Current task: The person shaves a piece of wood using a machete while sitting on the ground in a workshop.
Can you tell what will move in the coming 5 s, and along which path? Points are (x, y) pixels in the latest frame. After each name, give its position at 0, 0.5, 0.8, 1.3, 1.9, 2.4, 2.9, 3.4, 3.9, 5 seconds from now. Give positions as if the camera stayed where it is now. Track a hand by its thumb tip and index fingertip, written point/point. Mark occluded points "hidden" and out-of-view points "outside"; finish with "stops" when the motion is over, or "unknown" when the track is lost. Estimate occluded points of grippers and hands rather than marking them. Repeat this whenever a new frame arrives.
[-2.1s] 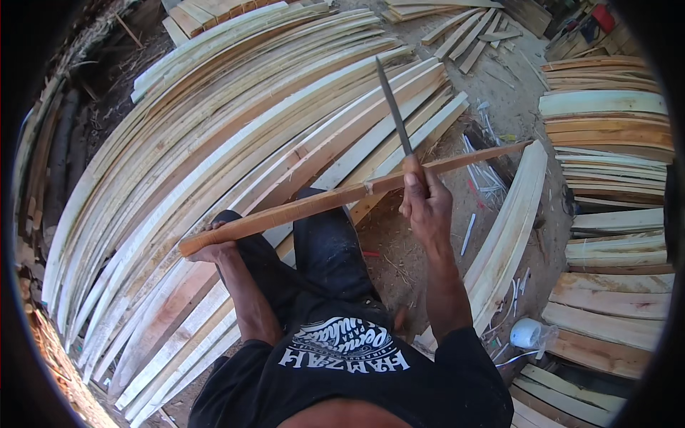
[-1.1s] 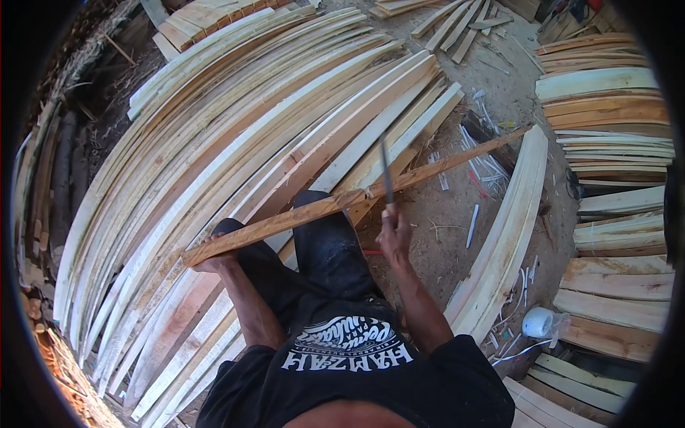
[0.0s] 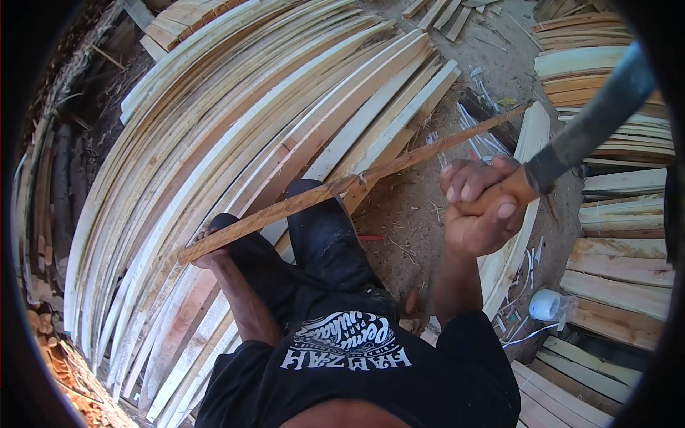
machete with wooden handle: (573, 139) (515, 103) (364, 182) (362, 183) (581, 120) (368, 165) (362, 175) (364, 174) (368, 176) (372, 175)
left hand: (182, 252)/(195, 242) (182, 249)/(195, 240) (181, 253)/(191, 236) (184, 249)/(193, 232) (182, 254)/(194, 245) (185, 250)/(198, 241) (189, 251)/(199, 248) (194, 247)/(204, 249) (193, 248)/(202, 249) (189, 253)/(206, 260)
right hand: (512, 206)/(497, 159) (467, 151)/(443, 151) (372, 192)/(363, 203) (359, 209)/(364, 211) (530, 169)/(500, 123) (380, 185)/(382, 196) (371, 185)/(380, 188) (370, 199)/(379, 203) (373, 205)/(374, 215) (381, 196)/(381, 208)

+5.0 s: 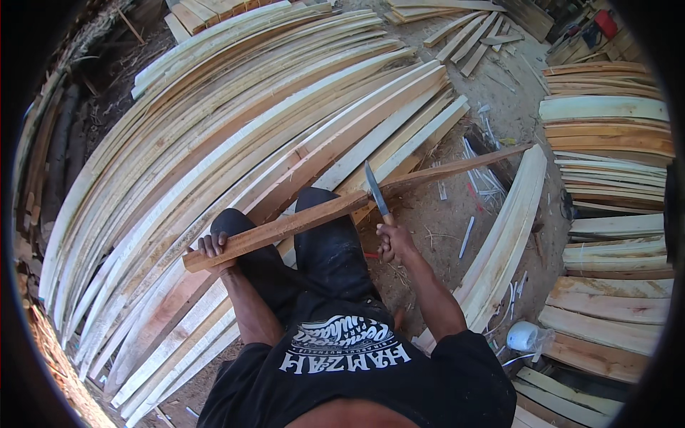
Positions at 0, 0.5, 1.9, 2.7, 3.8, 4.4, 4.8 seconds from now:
machete with wooden handle: (378, 195) (381, 178) (364, 190) (427, 241) (490, 249) (603, 306) hidden
thick wooden stick: (287, 227) (287, 225) (306, 183) (235, 189) (332, 144) (305, 191) (262, 211)
long tapered wooden slat: hidden hidden (466, 185) (480, 181) (496, 207) (589, 227) (658, 182)
left hand: (185, 246)/(203, 255) (183, 245)/(200, 255) (175, 146)/(209, 142) (147, 213)/(157, 195) (349, 146)/(340, 134) (318, 215)/(307, 192) (279, 226)/(250, 219)
right hand: (384, 216)/(382, 227) (383, 213)/(389, 211) (378, 210)/(384, 205) (409, 258)/(417, 261) (478, 262)/(466, 253) (594, 319)/(582, 302) unknown

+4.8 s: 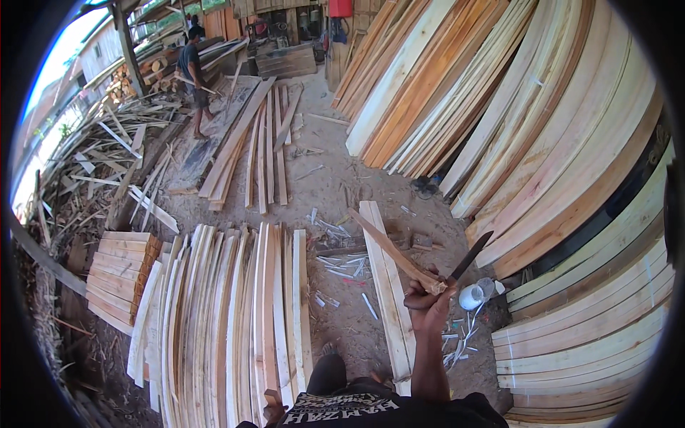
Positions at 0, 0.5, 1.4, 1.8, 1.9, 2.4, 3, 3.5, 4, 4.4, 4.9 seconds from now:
machete with wooden handle: (468, 260) (437, 96) (380, 51) (368, 43) (372, 30) (393, 5) (407, 35) (328, 116) (302, 119) (294, 146) (283, 191)
thick wooden stick: (273, 399) (264, 341) (279, 273) (286, 216) (280, 205) (278, 134) (302, 147) (301, 143) (323, 158) (342, 172) (363, 177)
long tapered wooden slat: (396, 255) (387, 160) (376, 77) (365, 63) (364, 55) (362, 38) (376, 60) (376, 60) hidden hidden hidden
left hand: (283, 399)/(273, 405) (270, 335)/(259, 340) (290, 267)/(286, 278) (289, 212)/(282, 219) (285, 196)/(276, 201) (281, 133)/(276, 135) (295, 143)/(289, 148) (300, 141)/(294, 147) (324, 161)/(328, 168) (365, 164)/(367, 177) (378, 168)/(384, 176)
right hand: (450, 287)/(437, 273) (403, 141)/(421, 129) (365, 69)/(375, 66) (359, 53)/(364, 54) (365, 39)/(370, 41) (385, 7)/(390, 13) (397, 40)/(404, 43) (332, 118)/(332, 120) (308, 121)/(311, 123) (309, 141)/(312, 140) (291, 183)/(288, 184)

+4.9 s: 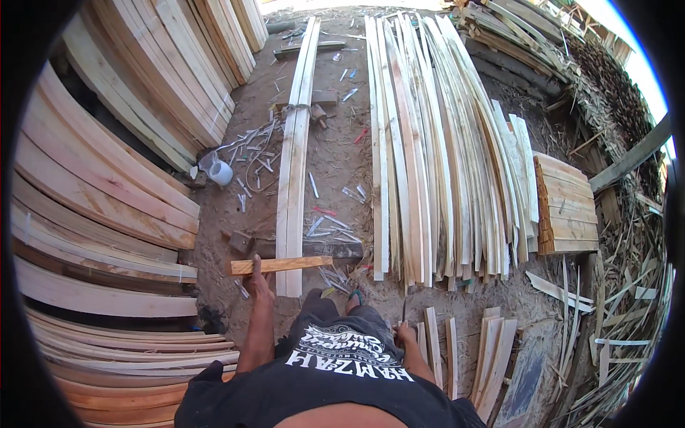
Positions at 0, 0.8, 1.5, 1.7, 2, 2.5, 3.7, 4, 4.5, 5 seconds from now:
machete with wooden handle: (405, 311) (385, 218) (382, 155) (383, 102) (383, 44) (381, 46) outside outside outside (284, 7)
thick wooden stick: (281, 264) (286, 184) (300, 81) (309, 59) (302, 36) (316, 17) (299, 1) outside outside (273, 2)
left hand: (256, 258)/(252, 262) (263, 179)/(260, 188) (292, 73)/(287, 83) (294, 52)/(288, 64) (290, 30)/(286, 43) (307, 10)/(304, 19) outside/(289, 3) outside outside (273, 1)/(270, 5)
right hand: (394, 324)/(397, 327) (383, 228)/(385, 235) (382, 155)/(386, 165) (390, 132)/(393, 138) (382, 46)/(384, 51) (376, 46)/(381, 51) outside outside outside (290, 4)/(292, 6)

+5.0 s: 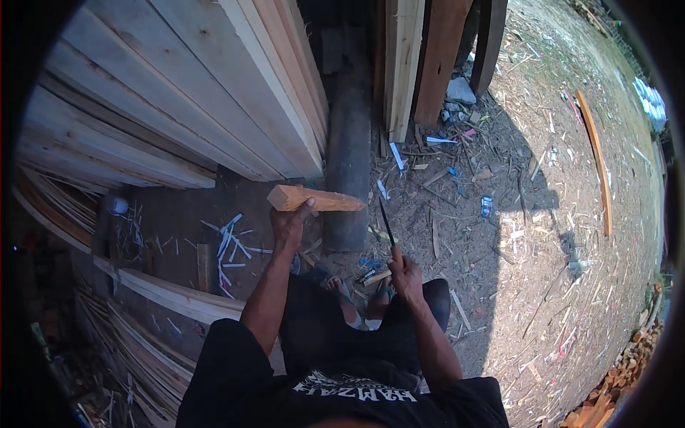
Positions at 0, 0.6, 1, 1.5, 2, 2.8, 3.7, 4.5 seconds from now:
machete with wooden handle: (389, 230) (352, 205) (359, 203) (345, 197) (352, 194) (353, 198) (359, 183) (359, 193)
thick wooden stick: (316, 200) (324, 198) (336, 204) (329, 196) (335, 199) (343, 195) (341, 194) (345, 198)
left hand: (311, 200)/(300, 188) (315, 178)/(302, 166) (306, 181)/(309, 174) (309, 176)/(311, 174) (319, 181)/(319, 173) (320, 170)/(319, 166) (332, 162)/(328, 159) (331, 169)/(327, 164)
right hand: (390, 262)/(394, 262) (352, 229)/(357, 226) (359, 223)/(362, 222) (351, 219)/(352, 224) (360, 211)/(354, 216) (363, 225)/(359, 224) (366, 216)/(363, 211) (366, 205)/(354, 214)

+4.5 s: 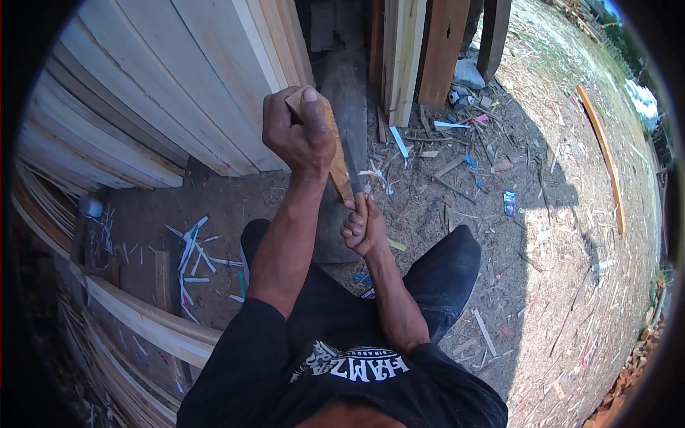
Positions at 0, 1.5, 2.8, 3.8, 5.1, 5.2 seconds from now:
machete with wooden handle: (354, 177) (361, 193) (413, 184) (356, 184) (342, 193) (338, 183)
thick wooden stick: (334, 153) (311, 225) (303, 135) (302, 181) (321, 149) (321, 155)
left hand: (309, 92)/(303, 97) (271, 254)/(275, 216) (315, 157)/(310, 142) (255, 165)/(252, 138) (313, 125)/(292, 102) (304, 139)/(284, 115)
right hand: (366, 193)/(348, 207) (377, 212)/(363, 221) (393, 216)/(399, 224) (360, 221)/(364, 211) (340, 212)/(347, 221) (336, 213)/(343, 222)

